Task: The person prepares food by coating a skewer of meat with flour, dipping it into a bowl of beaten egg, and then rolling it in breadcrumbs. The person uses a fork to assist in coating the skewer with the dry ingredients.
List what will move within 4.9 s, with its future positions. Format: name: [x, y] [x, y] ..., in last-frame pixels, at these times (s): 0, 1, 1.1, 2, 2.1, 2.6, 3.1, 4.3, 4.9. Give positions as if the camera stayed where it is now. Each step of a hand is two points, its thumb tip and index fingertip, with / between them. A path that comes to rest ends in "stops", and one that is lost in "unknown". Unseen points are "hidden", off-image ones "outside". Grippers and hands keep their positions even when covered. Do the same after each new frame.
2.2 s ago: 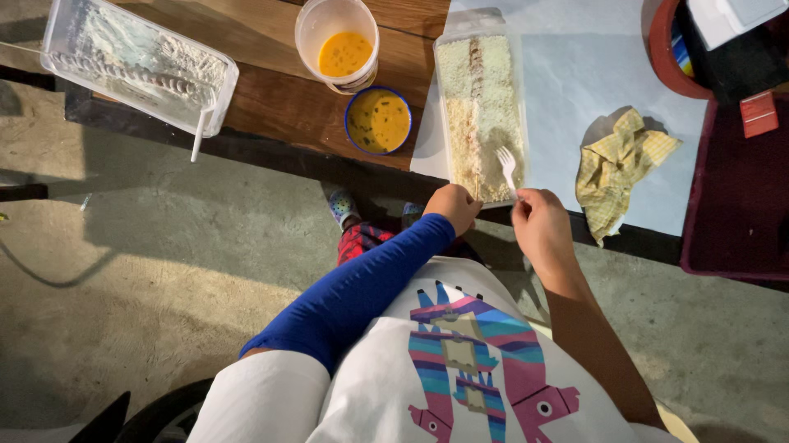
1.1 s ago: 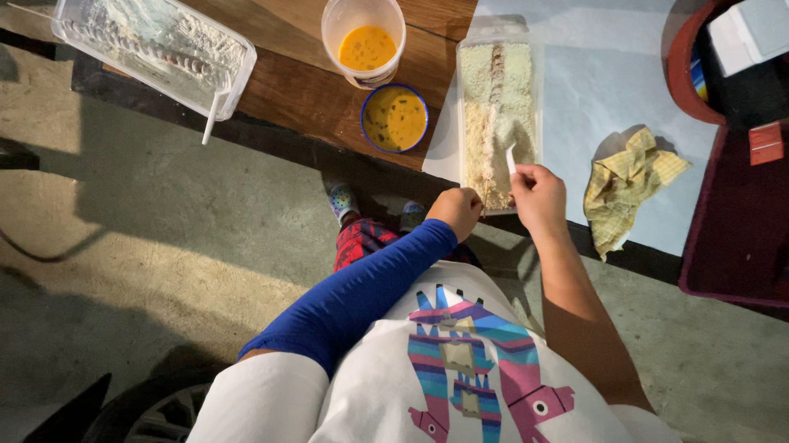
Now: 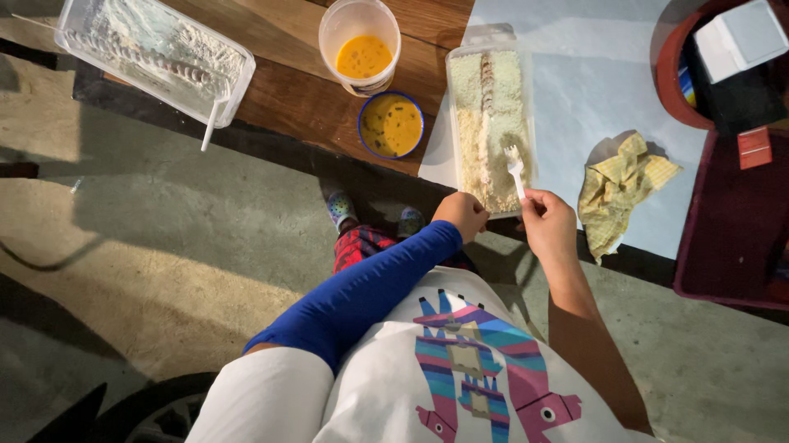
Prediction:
white plastic fork: [517, 172] [511, 178] [512, 176] [509, 186] [504, 189] [503, 186] [525, 160] [529, 113] [524, 102]
left hand: [488, 213]/[483, 223] [484, 208]/[486, 218] [483, 206]/[484, 215] [482, 203]/[482, 207] [481, 203]/[482, 207] [485, 206]/[482, 214] stops
right hand: [523, 199]/[523, 194] [519, 198]/[518, 193] [520, 199]/[521, 193] [519, 210]/[519, 204] [514, 212]/[518, 203] [509, 198]/[512, 193] [530, 182]/[533, 175] [537, 135]/[538, 118] [538, 126]/[536, 113]

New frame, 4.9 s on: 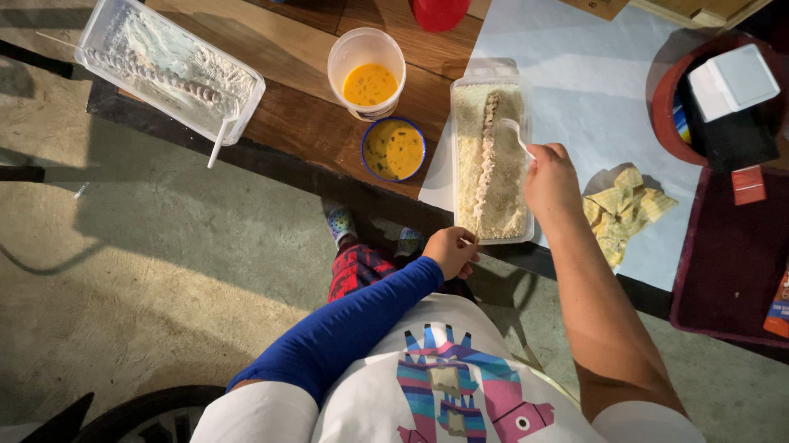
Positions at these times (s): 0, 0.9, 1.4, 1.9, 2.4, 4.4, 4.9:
breadcrumb-coated meat skewer: [487, 161] [489, 164] [488, 163] [490, 165] [489, 164] [488, 158] [501, 175]
left hand: [476, 246]/[477, 244] [480, 248]/[479, 247] [479, 248]/[478, 248] [478, 250]/[477, 249] [478, 250]/[477, 249] [480, 208]/[477, 203] [445, 222]/[443, 222]

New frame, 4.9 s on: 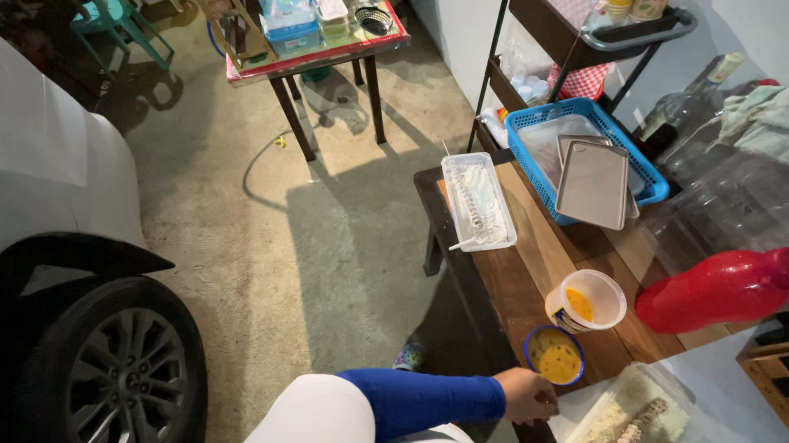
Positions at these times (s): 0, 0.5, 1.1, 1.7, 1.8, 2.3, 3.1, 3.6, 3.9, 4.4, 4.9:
white plastic fork: hidden hidden outside outside outside outside [661, 434] outside outside outside outside
left hand: [554, 413]/[548, 416] [555, 410]/[552, 406] outside outside stops

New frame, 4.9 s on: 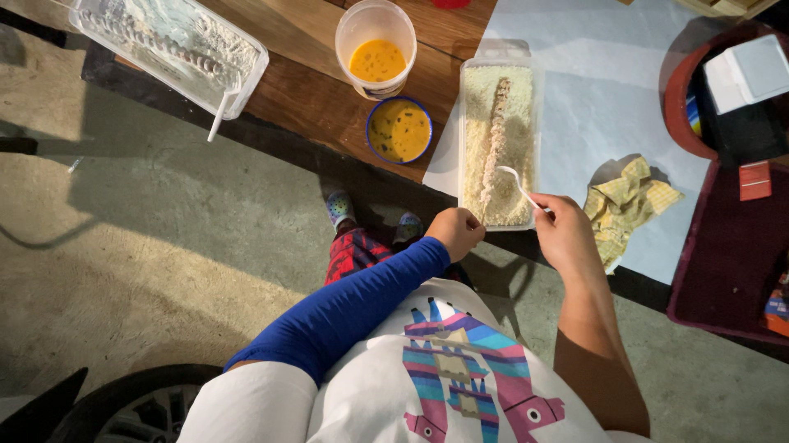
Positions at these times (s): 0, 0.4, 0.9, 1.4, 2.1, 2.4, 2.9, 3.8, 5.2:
white plastic fork: [519, 186] [513, 189] [515, 193] [518, 201] [515, 212] [511, 209] [514, 219] [515, 172] [520, 126]
right hand: [535, 207]/[532, 193] [530, 210]/[528, 196] [531, 215]/[529, 201] [535, 225]/[532, 210] [536, 235]/[533, 221] [529, 233]/[526, 217] [533, 243]/[530, 228] [519, 180]/[518, 164] [523, 138]/[523, 123]

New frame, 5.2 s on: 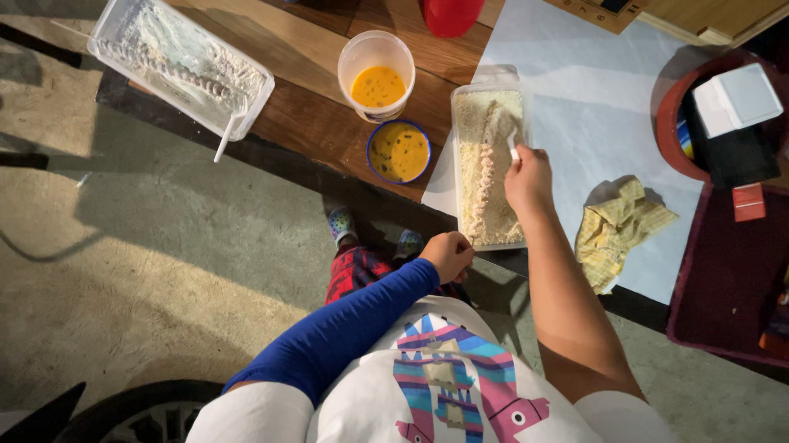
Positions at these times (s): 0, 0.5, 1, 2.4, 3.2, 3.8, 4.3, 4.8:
white plastic fork: [513, 148] [525, 145] [507, 186] [520, 149] [508, 172] [511, 193] [511, 193] [511, 215]
right hand: [517, 159]/[516, 145] [534, 176]/[536, 158] [511, 196]/[513, 182] [523, 173]/[523, 152] [511, 180]/[511, 166] [514, 206]/[514, 189] [517, 224]/[516, 204] [512, 245]/[522, 228]

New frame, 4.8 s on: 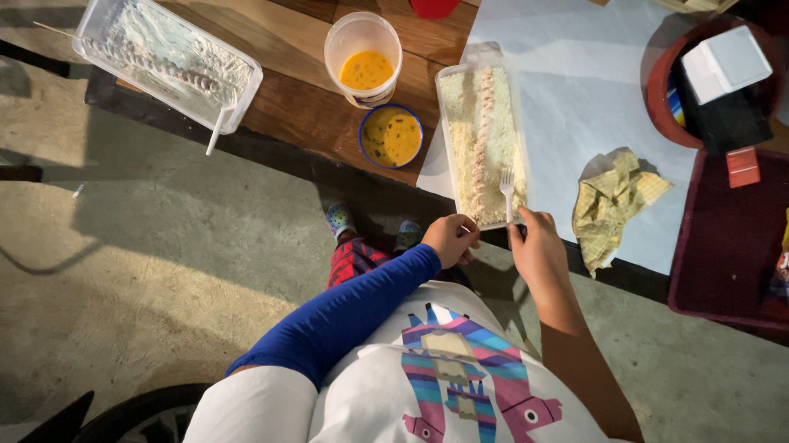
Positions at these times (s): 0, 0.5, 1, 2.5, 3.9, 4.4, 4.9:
breadcrumb-coated meat skewer: [481, 144] [476, 142] [478, 147] [514, 161] [511, 169] stops
flour-coated meat skewer: [148, 65] [148, 65] [148, 65] [148, 65] [195, 96] [126, 82] [136, 75]
left hand: [478, 234]/[478, 235] [477, 226]/[476, 227] [479, 230]/[488, 230] [431, 236]/[434, 234] [123, 55]/[130, 55] [97, 44]/[84, 33] [74, 39]/[74, 33]
right hand: [511, 226]/[521, 209] [507, 228]/[515, 211] [484, 224]/[489, 218] [516, 237]/[515, 238] [433, 231]/[444, 223] [454, 220]/[468, 215] [407, 207]/[463, 168]

